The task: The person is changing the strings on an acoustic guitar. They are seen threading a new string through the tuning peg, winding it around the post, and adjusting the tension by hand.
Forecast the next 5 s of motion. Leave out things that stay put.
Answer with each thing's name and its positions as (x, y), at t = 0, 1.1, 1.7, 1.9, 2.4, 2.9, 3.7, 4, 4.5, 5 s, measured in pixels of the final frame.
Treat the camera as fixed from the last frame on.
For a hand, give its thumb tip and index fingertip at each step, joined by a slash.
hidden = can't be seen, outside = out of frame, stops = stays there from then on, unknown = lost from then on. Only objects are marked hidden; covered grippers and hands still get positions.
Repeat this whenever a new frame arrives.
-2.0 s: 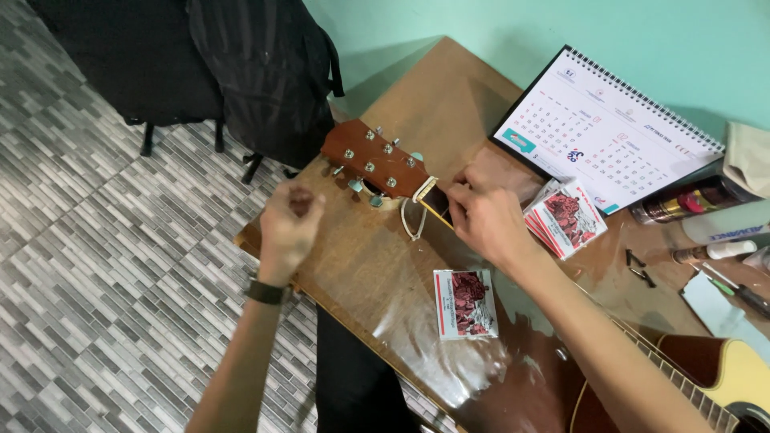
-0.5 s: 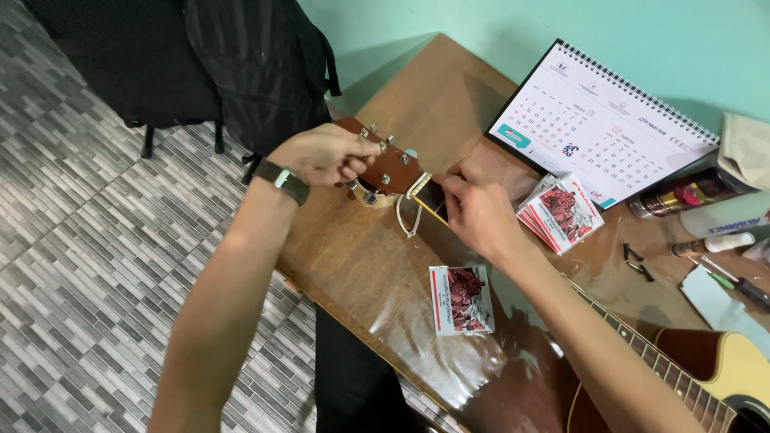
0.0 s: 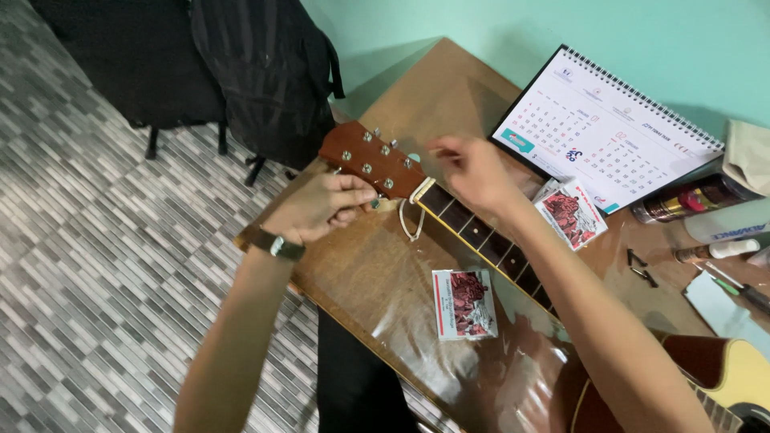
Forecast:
thin metal guitar string: (392, 183) (401, 188) (403, 187) (403, 186) (405, 186) (404, 188) stops
left hand: (372, 195)/(374, 196) (389, 205)/(391, 199) (395, 211)/(397, 199) (395, 212)/(398, 200) (395, 212)/(400, 201) (397, 217)/(402, 204) (405, 224)/(409, 210) (405, 224)/(408, 210) (407, 226)/(412, 212) (407, 230)/(411, 215)
right hand: (441, 165)/(424, 149) (410, 153)/(416, 162) stops

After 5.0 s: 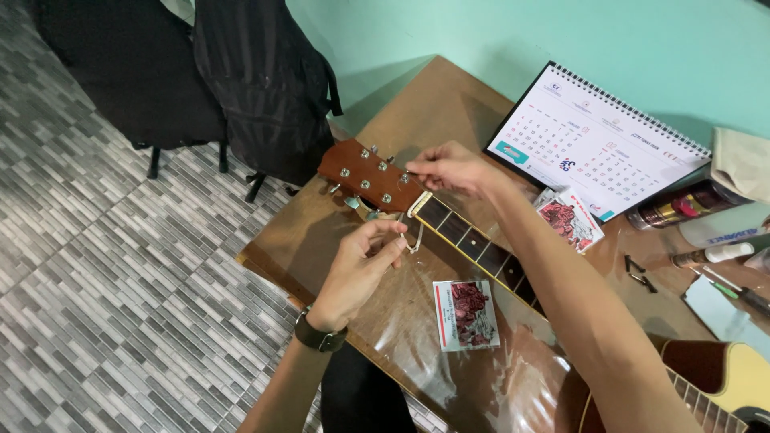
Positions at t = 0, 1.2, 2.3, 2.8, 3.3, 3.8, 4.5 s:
left hand: (405, 241)/(409, 226) (403, 242)/(406, 228) (419, 248)/(421, 229) (424, 248)/(427, 230) (425, 248)/(426, 229) (422, 249)/(424, 230) (370, 204)/(378, 209)

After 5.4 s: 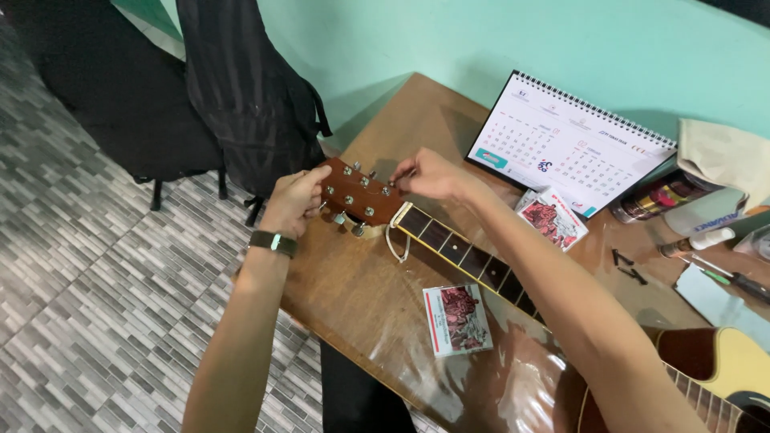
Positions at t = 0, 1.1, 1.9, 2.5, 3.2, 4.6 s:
thin metal guitar string: (360, 180) (394, 187) (381, 187) (383, 189) (383, 185) (395, 183)
left hand: (330, 168)/(319, 184) (403, 194)/(386, 190) (361, 167)/(360, 169) (379, 192)/(370, 189) (370, 181)/(369, 181) (388, 186)/(391, 183)

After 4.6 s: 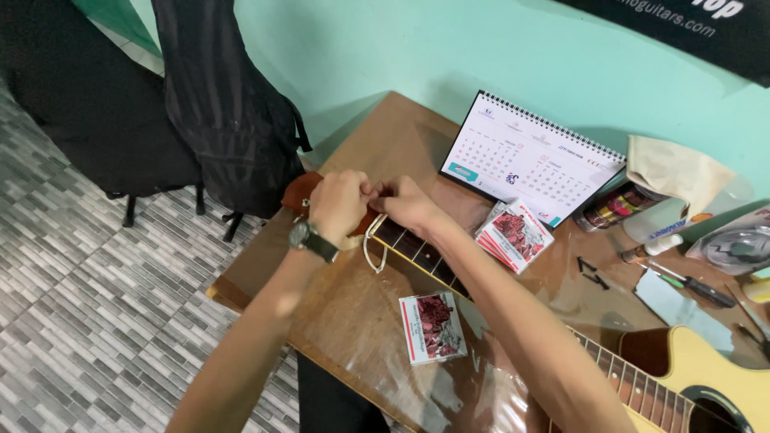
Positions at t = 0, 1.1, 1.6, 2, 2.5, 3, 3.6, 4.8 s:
thin metal guitar string: (372, 197) (370, 191) (370, 194) (371, 191) (346, 206) (361, 203) stops
left hand: (365, 200)/(368, 197) (364, 158)/(360, 158) (365, 186)/(367, 184) (368, 154)/(366, 146) (272, 216)/(275, 217) (350, 206)/(359, 202) (355, 195)/(347, 199) (329, 183)/(320, 183)
right hand: (369, 204)/(368, 205) (372, 204)/(372, 202) (375, 200)/(374, 197) (372, 201)/(374, 199) (366, 207)/(366, 203) (365, 209)/(364, 206) (364, 210)/(363, 206) (420, 260)/(410, 241)

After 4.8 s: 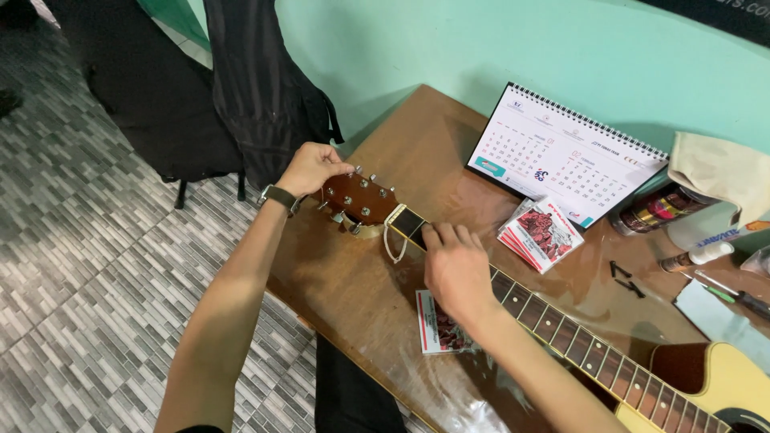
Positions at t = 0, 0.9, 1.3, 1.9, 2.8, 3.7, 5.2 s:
thin metal guitar string: (383, 192) (378, 188) (377, 184) (377, 184) (372, 189) (371, 184) (361, 192)
left hand: (353, 171)/(345, 170) (365, 162)/(357, 160) (360, 149)/(351, 149) (361, 152)/(352, 152) (354, 159)/(347, 156) (348, 135)/(342, 139) (332, 138)/(332, 147)
right hand: (435, 250)/(426, 231) (393, 229)/(389, 208) (391, 232)/(390, 207) (393, 235)/(390, 207) (379, 243)/(383, 207) (366, 248)/(376, 195) (359, 279)/(360, 208)

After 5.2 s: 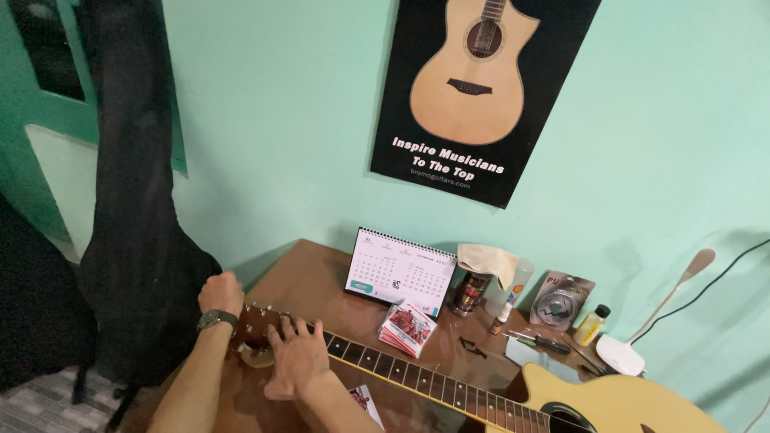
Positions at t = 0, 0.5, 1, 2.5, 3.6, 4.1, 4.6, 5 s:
thin metal guitar string: (265, 320) (263, 321) (274, 300) (278, 313) (275, 312) (280, 318) (275, 317) (272, 317)
left hand: (233, 284)/(232, 292) (232, 286)/(229, 293) (234, 278)/(228, 282) (269, 293)/(260, 282) (258, 284)/(259, 288) (270, 328)/(273, 329) (262, 326)/(267, 325) (262, 322)/(264, 319)
right hand: (275, 387)/(269, 326) (272, 384)/(268, 327) (296, 310)/(289, 299) (282, 324)/(281, 316) (283, 316)/(281, 315) (289, 314)/(288, 298) (280, 314)/(273, 313) (284, 310)/(275, 312)

